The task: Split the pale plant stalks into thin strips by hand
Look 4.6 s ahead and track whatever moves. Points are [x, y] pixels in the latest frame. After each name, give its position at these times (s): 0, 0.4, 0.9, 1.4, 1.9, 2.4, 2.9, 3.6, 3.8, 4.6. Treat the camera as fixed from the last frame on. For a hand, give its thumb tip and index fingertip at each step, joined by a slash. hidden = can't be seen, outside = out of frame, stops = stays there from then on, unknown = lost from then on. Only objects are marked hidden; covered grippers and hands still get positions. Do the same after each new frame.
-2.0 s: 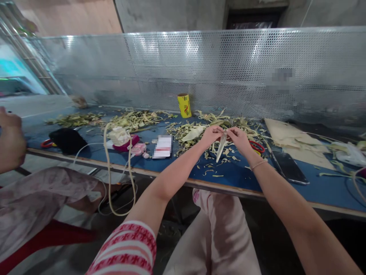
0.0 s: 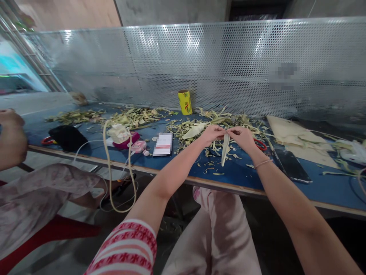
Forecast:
pale husk strip: [225, 148] [226, 150] [230, 151] [225, 150] [221, 148] [222, 150] [230, 154] [227, 151] [227, 151] [237, 148]

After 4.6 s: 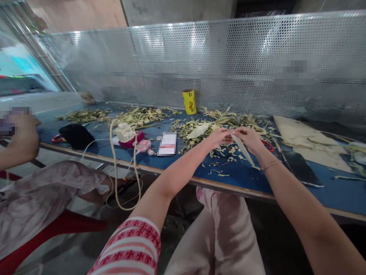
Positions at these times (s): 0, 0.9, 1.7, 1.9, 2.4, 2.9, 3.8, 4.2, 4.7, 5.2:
pale husk strip: [242, 149] [232, 151] [234, 151] [233, 151] [233, 155] [234, 151] [236, 144] [234, 147] stops
left hand: [235, 131]/[233, 134] [237, 136]/[230, 134] [231, 135]/[229, 133] [232, 136]/[229, 133] [233, 140]/[228, 133] [233, 133]/[231, 134] [230, 131]/[231, 132] [234, 132]/[233, 133] [232, 137]/[231, 133] [231, 134]/[230, 132]

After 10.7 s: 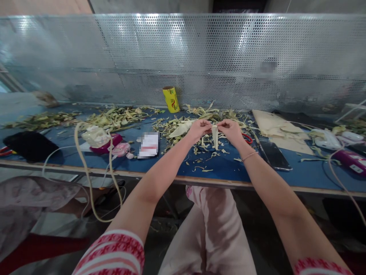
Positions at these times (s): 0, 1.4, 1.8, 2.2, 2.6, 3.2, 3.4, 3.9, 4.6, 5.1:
pale husk strip: [215, 136] [211, 138] [213, 137] [214, 140] [220, 140] [223, 143] [222, 142] [218, 132] [210, 118] [207, 113]
scissors with red and yellow handles: [246, 138] [246, 138] [246, 138] [246, 138] [246, 138] [246, 138] [246, 138] [237, 139] [231, 132] [216, 133]
left hand: [214, 125]/[210, 125] [215, 127]/[211, 127] [215, 126]/[212, 126] [214, 130]/[211, 128] [215, 132]/[213, 131] [221, 134]/[217, 135] [221, 133]/[216, 136] [212, 127]/[211, 128] [199, 119]/[200, 121] [197, 119]/[197, 119]
right hand: [216, 128]/[217, 127] [212, 128]/[213, 128] [214, 127]/[214, 127] [214, 130]/[213, 129] [215, 129]/[214, 126] [217, 129]/[217, 131] [217, 129]/[217, 131] [229, 135]/[232, 133] [230, 133]/[233, 125] [210, 136]/[216, 129]

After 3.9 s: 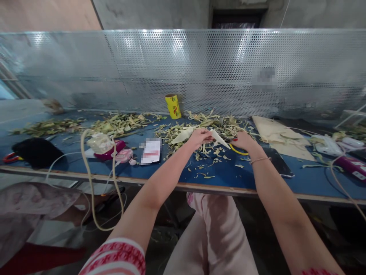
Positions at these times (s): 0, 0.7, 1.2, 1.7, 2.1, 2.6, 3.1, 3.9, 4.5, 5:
pale husk strip: [220, 138] [212, 124] [208, 120] [210, 115] [212, 114] [218, 119] [216, 126] [216, 131] stops
scissors with red and yellow handles: [238, 145] [232, 138] [218, 140] [216, 139] [217, 140] [218, 139] [224, 137] [226, 139] stops
left hand: [213, 133]/[213, 134] [200, 125]/[202, 128] [199, 125]/[199, 126] [204, 124]/[202, 125] [203, 124]/[202, 125] [207, 126]/[206, 127] [206, 125]/[206, 127] [209, 128]/[210, 130] [209, 130]/[209, 132] [212, 130]/[210, 132]
right hand: [230, 141]/[233, 139] [231, 139]/[234, 131] [212, 142]/[217, 135] [210, 140]/[214, 136] [210, 139]/[216, 138] [211, 138]/[215, 138] [214, 135]/[220, 136] [218, 141]/[222, 136] [218, 141]/[222, 137] [220, 139]/[223, 136]

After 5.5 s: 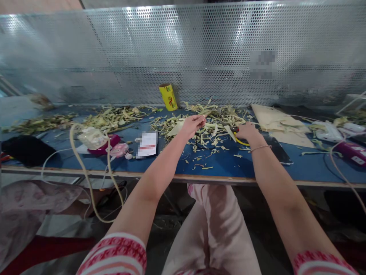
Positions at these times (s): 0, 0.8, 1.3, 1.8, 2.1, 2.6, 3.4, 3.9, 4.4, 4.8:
pale husk strip: [207, 115] [211, 124] [212, 124] [213, 122] [213, 121] [213, 121] [212, 120] [213, 121] [214, 121] [217, 122]
scissors with red and yellow handles: [233, 130] [247, 134] stops
left hand: [206, 116]/[206, 118] [214, 128]/[208, 127] [215, 128]/[211, 126] [213, 123]/[211, 123] [213, 122]/[211, 122] [214, 121]/[211, 121] [213, 123]/[210, 119] [211, 123]/[211, 122] [212, 125]/[214, 124] [198, 135]/[204, 133]

